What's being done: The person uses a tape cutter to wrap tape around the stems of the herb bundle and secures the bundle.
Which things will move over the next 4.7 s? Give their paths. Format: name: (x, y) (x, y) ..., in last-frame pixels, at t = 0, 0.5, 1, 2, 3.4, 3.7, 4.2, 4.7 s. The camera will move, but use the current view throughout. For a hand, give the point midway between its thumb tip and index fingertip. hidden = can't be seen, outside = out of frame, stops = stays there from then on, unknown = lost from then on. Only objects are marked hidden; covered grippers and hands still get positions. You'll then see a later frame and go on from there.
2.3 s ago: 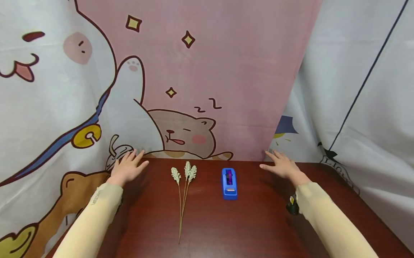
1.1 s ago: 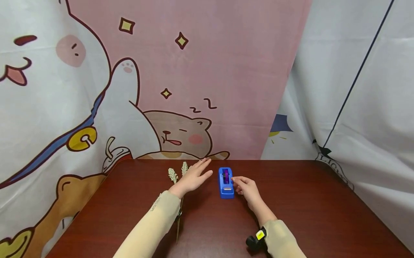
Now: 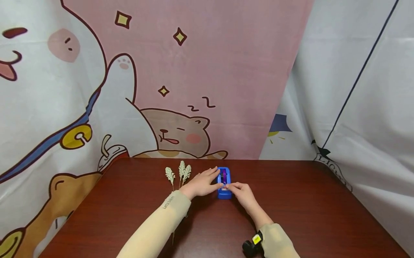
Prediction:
translucent pink tape strip: hidden hidden hidden hidden (227, 196) (228, 200) (228, 201) (229, 205)
right hand: (231, 187) (229, 188) (228, 188) (230, 189) (232, 205) (234, 211) (234, 214) (236, 223)

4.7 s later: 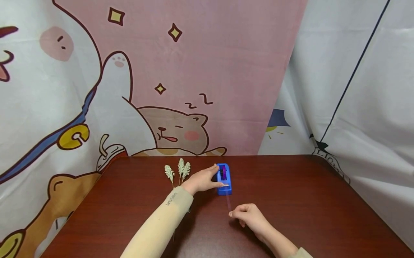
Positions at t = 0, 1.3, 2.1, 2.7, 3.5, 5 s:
dried herb bundle: (178, 180) (178, 180) (178, 180) (178, 180) (179, 190) (177, 191)
right hand: (236, 218) (236, 228) stops

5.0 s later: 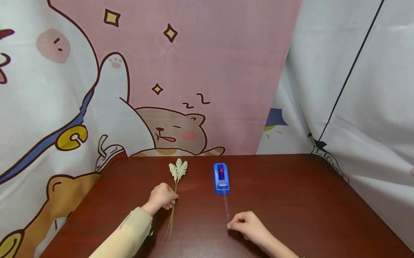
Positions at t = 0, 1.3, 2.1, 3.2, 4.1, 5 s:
dried herb bundle: (175, 191) (165, 172) (152, 198) (221, 244) (235, 209) (236, 214)
translucent pink tape strip: (226, 206) (226, 206) (226, 205) (225, 198) (225, 198) (225, 203)
left hand: (180, 199) (167, 181) (145, 206) (209, 243) (227, 211) (226, 219)
right hand: (234, 230) (233, 230) (234, 227) (233, 211) (231, 212) (228, 223)

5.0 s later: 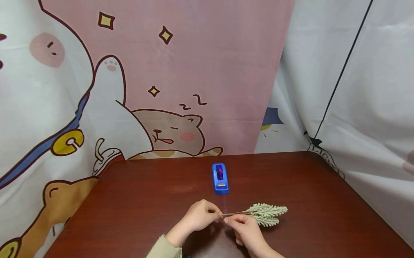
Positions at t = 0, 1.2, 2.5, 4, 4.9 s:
right hand: (228, 223) (229, 220) (228, 218) (238, 214) (239, 221)

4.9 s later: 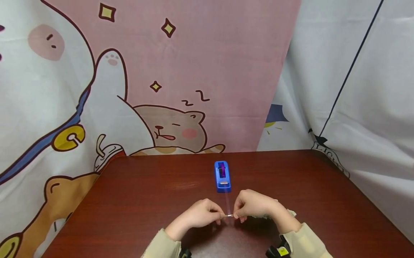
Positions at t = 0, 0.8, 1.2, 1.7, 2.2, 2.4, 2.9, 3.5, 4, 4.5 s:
dried herb bundle: (239, 215) (238, 214) (237, 214) (237, 212) (237, 210) (237, 209) (237, 209) (236, 208) (238, 205) (237, 205)
left hand: (229, 218) (229, 218) (229, 217) (230, 215) (229, 213) (228, 209) (226, 214) (226, 211) stops
right hand: (242, 219) (242, 219) (242, 219) (240, 217) (240, 215) (240, 215) (240, 215) (240, 212) stops

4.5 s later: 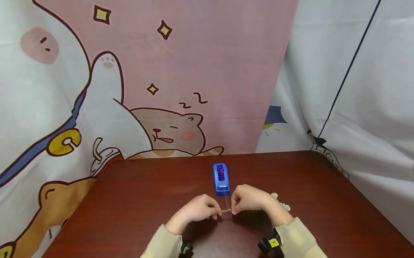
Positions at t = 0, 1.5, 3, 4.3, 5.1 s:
dried herb bundle: (236, 209) (234, 205) (233, 203) (233, 200) (231, 198)
left hand: (224, 214) (222, 212) (222, 205) (221, 203) (220, 201)
right hand: (239, 213) (237, 209) (236, 206) (238, 202) (237, 202)

